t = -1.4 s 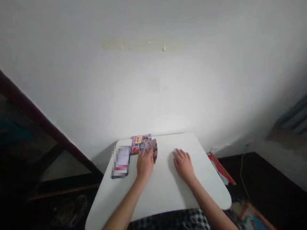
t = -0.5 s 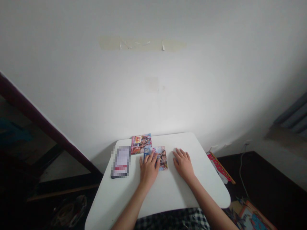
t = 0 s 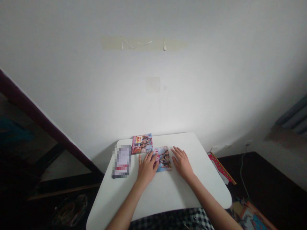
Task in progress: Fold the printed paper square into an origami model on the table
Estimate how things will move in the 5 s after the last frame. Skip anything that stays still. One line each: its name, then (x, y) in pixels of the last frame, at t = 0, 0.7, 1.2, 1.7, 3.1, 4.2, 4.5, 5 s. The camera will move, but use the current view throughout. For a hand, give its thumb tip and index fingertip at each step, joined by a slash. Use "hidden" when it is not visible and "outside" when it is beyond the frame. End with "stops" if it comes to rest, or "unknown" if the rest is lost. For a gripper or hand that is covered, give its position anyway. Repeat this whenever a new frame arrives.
left hand: (157, 161)/(158, 155) (161, 161)/(159, 151) (160, 161)/(157, 150) (163, 163)/(164, 152) (162, 166)/(160, 155) (162, 167)/(163, 160) (161, 164)/(161, 159) (156, 161)/(156, 153)
right hand: (174, 158)/(171, 150) (168, 159)/(167, 150) (171, 158)/(170, 148) (170, 162)/(165, 152) (171, 164)/(169, 152) (169, 168)/(167, 160) (173, 162)/(171, 161) (175, 159)/(175, 152)

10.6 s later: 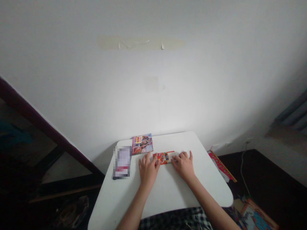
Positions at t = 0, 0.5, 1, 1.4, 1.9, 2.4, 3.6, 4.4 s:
right hand: (172, 160)/(173, 159) (170, 160)/(173, 159) (170, 160)/(173, 159) (170, 160)/(174, 159) (170, 160)/(174, 158) (170, 161)/(174, 159) (172, 160)/(175, 152) (178, 160)/(174, 157)

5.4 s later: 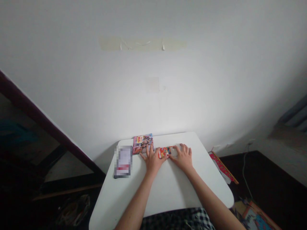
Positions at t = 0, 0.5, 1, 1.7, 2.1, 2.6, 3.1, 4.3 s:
left hand: (167, 156)/(160, 149) (167, 157)/(160, 149) (166, 157)/(160, 149) (160, 157)/(158, 148) (158, 158)/(155, 146) (156, 159)/(155, 146) (163, 158)/(161, 150) (166, 157)/(162, 151)

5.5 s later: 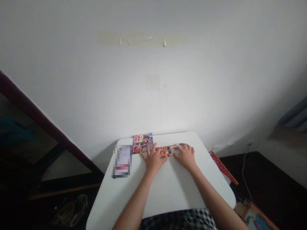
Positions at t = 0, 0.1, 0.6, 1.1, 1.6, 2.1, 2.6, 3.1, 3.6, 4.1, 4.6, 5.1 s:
left hand: (166, 157)/(163, 151) (167, 157)/(162, 151) (168, 157)/(162, 150) (162, 158)/(161, 150) (158, 158)/(158, 150) (157, 158)/(156, 148) (161, 158)/(160, 152) (162, 157)/(159, 153) (161, 157)/(159, 153) (162, 157)/(159, 152) (168, 156)/(162, 150) (166, 157)/(161, 151)

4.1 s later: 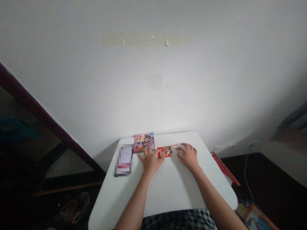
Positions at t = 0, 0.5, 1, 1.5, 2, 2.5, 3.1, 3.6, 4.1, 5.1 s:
left hand: (163, 157)/(160, 152) (169, 156)/(163, 150) (167, 157)/(162, 151) (160, 158)/(158, 152) (157, 159)/(156, 151) (156, 158)/(156, 151) (160, 157)/(158, 150) stops
right hand: (179, 153)/(177, 149) (172, 155)/(177, 149) (175, 155)/(177, 149) (178, 155)/(178, 149) (181, 154)/(177, 149) stops

